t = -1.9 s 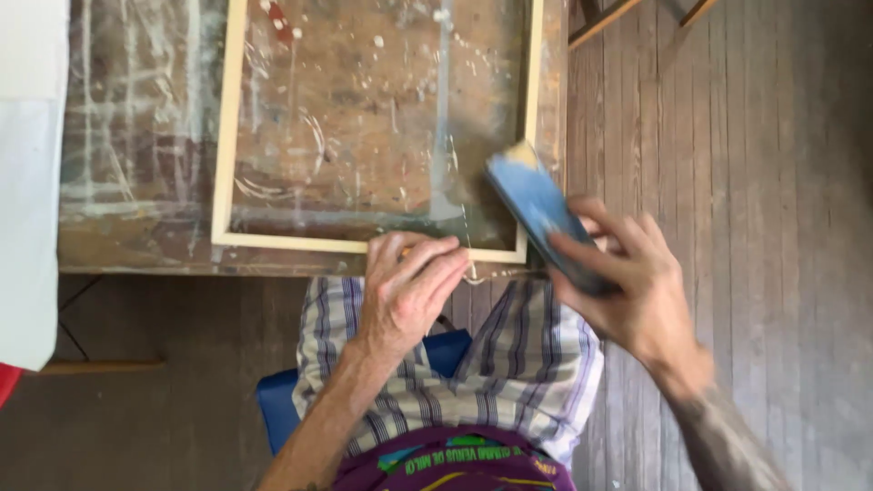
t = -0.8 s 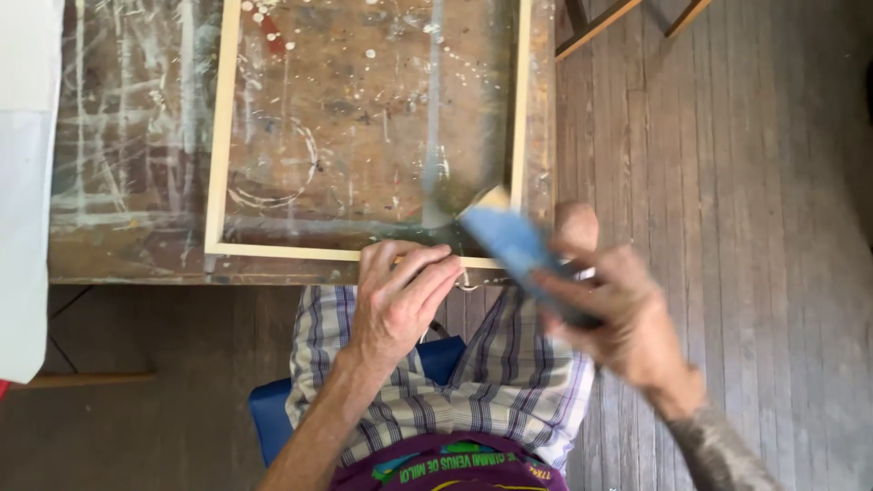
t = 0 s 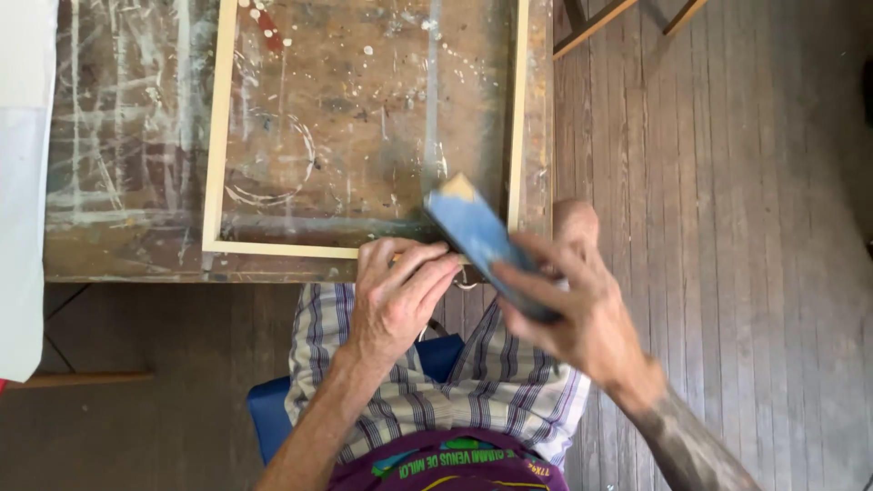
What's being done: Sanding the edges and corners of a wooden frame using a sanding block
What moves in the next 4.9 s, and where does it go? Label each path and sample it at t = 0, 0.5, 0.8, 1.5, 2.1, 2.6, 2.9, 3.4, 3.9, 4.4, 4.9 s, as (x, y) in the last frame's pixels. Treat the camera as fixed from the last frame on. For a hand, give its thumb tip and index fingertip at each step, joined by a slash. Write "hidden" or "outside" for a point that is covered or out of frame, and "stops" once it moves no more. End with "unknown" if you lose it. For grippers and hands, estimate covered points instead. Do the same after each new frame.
blue sanding block: (492, 250) (519, 222) (501, 227) (511, 257) (509, 264) (492, 232) (497, 231) (533, 226) (519, 269) (493, 231) (536, 225)
right hand: (499, 310)/(494, 267) (513, 276)/(520, 234) (507, 288)/(510, 244) (520, 323)/(517, 274) (522, 336)/(519, 281) (492, 300)/(495, 245) (499, 296)/(506, 239) (536, 283)/(537, 240) (533, 331)/(530, 281) (500, 299)/(502, 241) (538, 284)/(541, 235)

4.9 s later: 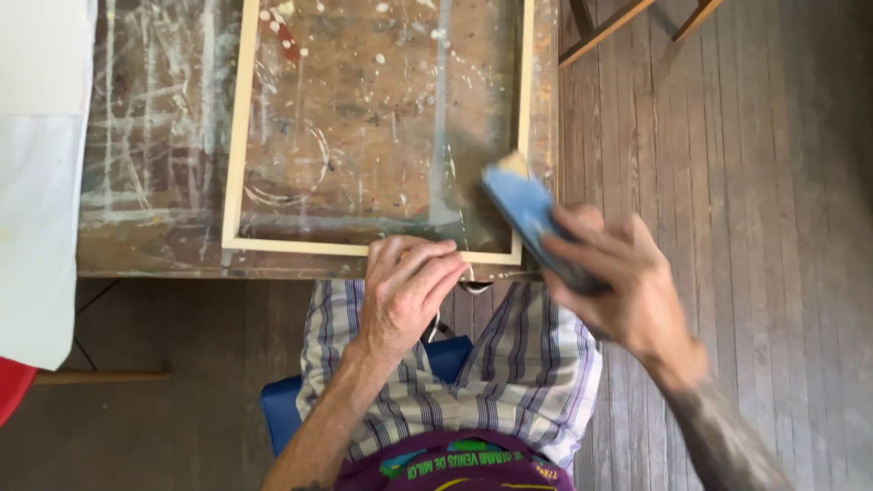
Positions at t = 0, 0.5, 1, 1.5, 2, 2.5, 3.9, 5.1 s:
light wooden frame: (381, 125) (380, 122) (381, 124) (382, 124) (379, 120) (383, 126) (391, 110) (345, 119)
blue sanding block: (542, 225) (516, 267) (506, 226) (545, 242) (506, 267) (681, 311) (657, 336) (617, 313)
left hand: (467, 267)/(458, 255) (464, 267)/(460, 257) (466, 264)/(459, 257) (466, 268)/(459, 256) (461, 268)/(456, 259) (475, 275)/(470, 257) (534, 179)/(525, 133) (489, 270)/(498, 254)
right hand: (544, 283)/(547, 235) (525, 333)/(518, 281) (510, 293)/(512, 236) (557, 305)/(556, 253) (513, 328)/(508, 281) (676, 336)/(699, 302) (654, 353)/(675, 321) (622, 338)/(634, 299)

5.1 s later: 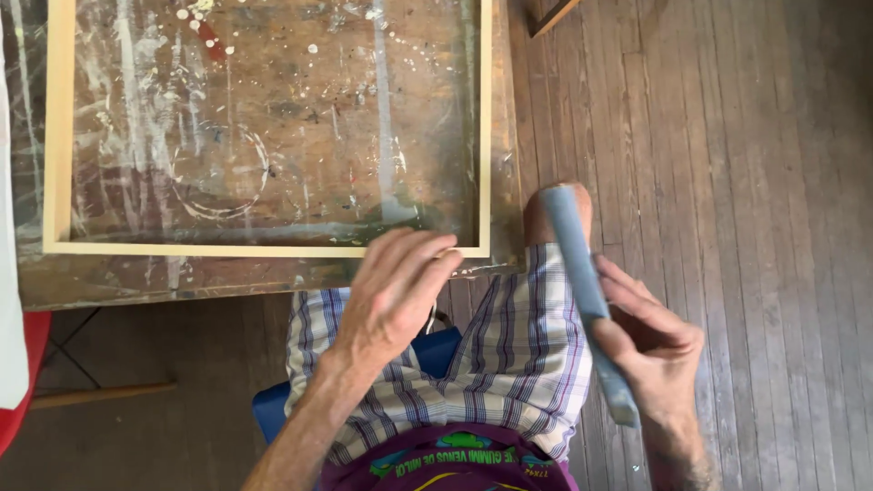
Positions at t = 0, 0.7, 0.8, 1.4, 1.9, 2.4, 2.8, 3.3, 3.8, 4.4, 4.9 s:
light wooden frame: (270, 120) (261, 132) (259, 133) (245, 134) (247, 129) (245, 129) (243, 127) (240, 129) (242, 126) stops
blue sanding block: (589, 300) (493, 234) (474, 231) (466, 244) (463, 223) (498, 212) (462, 247) (484, 207) (509, 232) (509, 219) (483, 259)
left hand: (452, 265)/(456, 249) (431, 258)/(429, 258) (427, 257)/(429, 259) (427, 260)/(428, 254) (425, 259)/(427, 258) (426, 258)/(422, 259) (423, 262)/(419, 260) stops
right hand: (596, 327)/(606, 284) (499, 286)/(496, 245) (479, 285)/(477, 247) (476, 300)/(468, 257) (482, 277)/(476, 232) (504, 264)/(499, 227) (472, 303)/(467, 256) (490, 269)/(487, 216) (526, 290)/(518, 244) (521, 279)/(519, 225) (501, 325)/(489, 274)

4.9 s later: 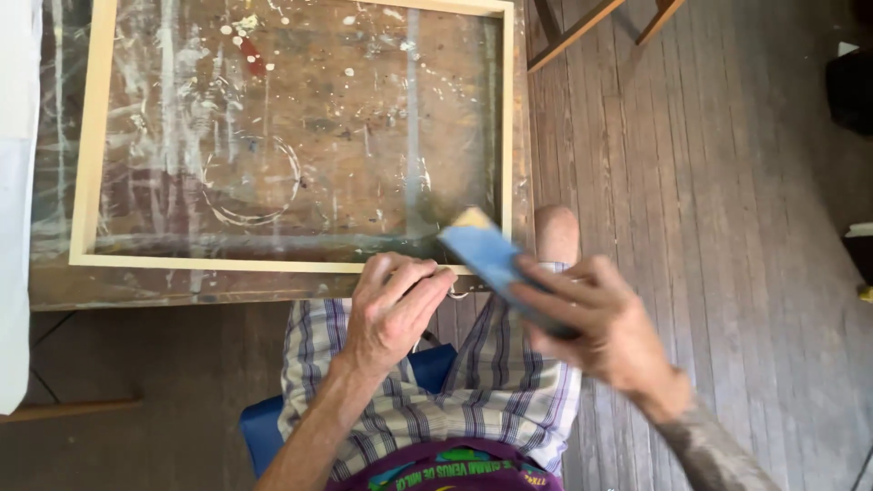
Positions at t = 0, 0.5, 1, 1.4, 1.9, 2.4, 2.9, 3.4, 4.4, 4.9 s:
light wooden frame: (300, 134) (304, 137) (306, 139) (302, 138) (306, 140) (306, 139) (317, 134) (329, 121) (297, 131) (302, 129)
blue sanding block: (509, 273) (487, 244) (523, 228) (491, 263) (514, 233) (541, 247) (708, 341) (651, 308) (513, 126) (507, 50)
left hand: (451, 276)/(450, 271) (449, 273)/(452, 274) (453, 269)/(452, 271) (451, 274)/(453, 269) (452, 271)/(448, 270) (453, 275)/(437, 273) (474, 274)/(498, 253) (471, 206)/(471, 167) (427, 31)/outside (425, 28)/outside
right hand: (523, 335)/(516, 286) (488, 306)/(490, 253) (522, 278)/(523, 240) (498, 319)/(492, 273) (521, 288)/(517, 240) (554, 293)/(545, 255) (729, 364)/(698, 309) (670, 302)/(641, 273) (503, 166)/(504, 111) (499, 86)/(494, 34)

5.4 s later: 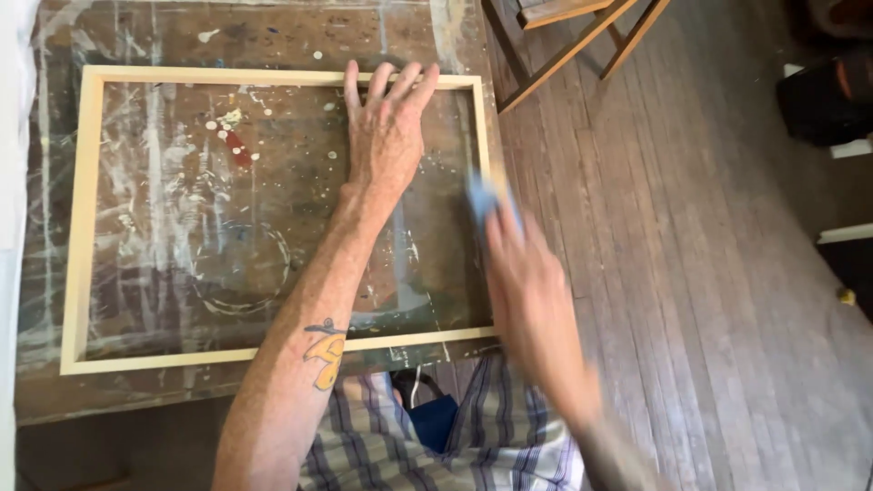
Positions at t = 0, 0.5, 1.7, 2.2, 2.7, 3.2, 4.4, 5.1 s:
light wooden frame: (284, 211) (289, 214) (281, 212) (289, 215) (288, 209) (291, 209) (329, 167) (327, 171)
blue sanding block: (499, 229) (508, 293) (501, 295) (504, 278) (497, 229) (500, 193) (501, 241) (496, 267)
left hand: (407, 105)/(430, 66) (405, 105)/(431, 67) (401, 103)/(428, 67) (402, 107)/(429, 70) (409, 104)/(431, 68) (406, 100)/(433, 66) (400, 40)/outside (401, 14)/outside
right hand: (499, 261)/(486, 213) (503, 342)/(499, 293) (501, 343)/(491, 294) (498, 325)/(495, 272) (498, 258)/(486, 214) (500, 231)/(495, 181) (495, 276)/(496, 232) (486, 308)/(482, 263)

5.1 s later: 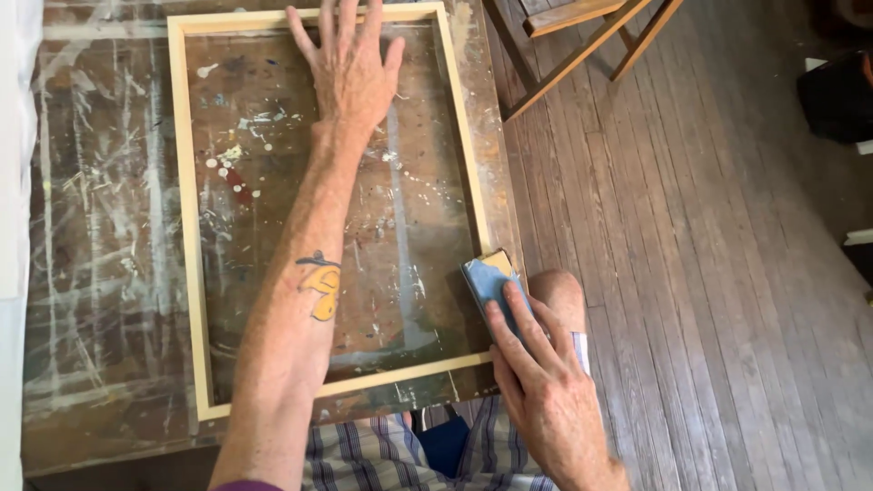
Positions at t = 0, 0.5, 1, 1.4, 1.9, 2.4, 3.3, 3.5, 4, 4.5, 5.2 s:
light wooden frame: (330, 198) (337, 202) (331, 196) (333, 198) (336, 213) stops
blue sanding block: (505, 308) (460, 80) (469, 171) (498, 292) (488, 229) (472, 138) (458, 51) (478, 185) (469, 149) (472, 108) (482, 184)
left hand: (404, 36)/outside (378, 38)/outside (384, 34)/outside (388, 37)/outside (388, 43)/outside (389, 39)/(399, 2) (383, 35)/outside (383, 36)/outside (388, 48)/(400, 2) (386, 35)/outside (381, 40)/outside
right hand: (495, 351)/(490, 305) (457, 109)/(446, 66) (478, 212)/(459, 164) (493, 347)/(488, 290) (480, 287)/(472, 228) (466, 192)/(455, 131) (457, 90)/(440, 43) (494, 247)/(467, 181) (476, 200)/(455, 142) (479, 151)/(460, 100) (496, 242)/(471, 180)

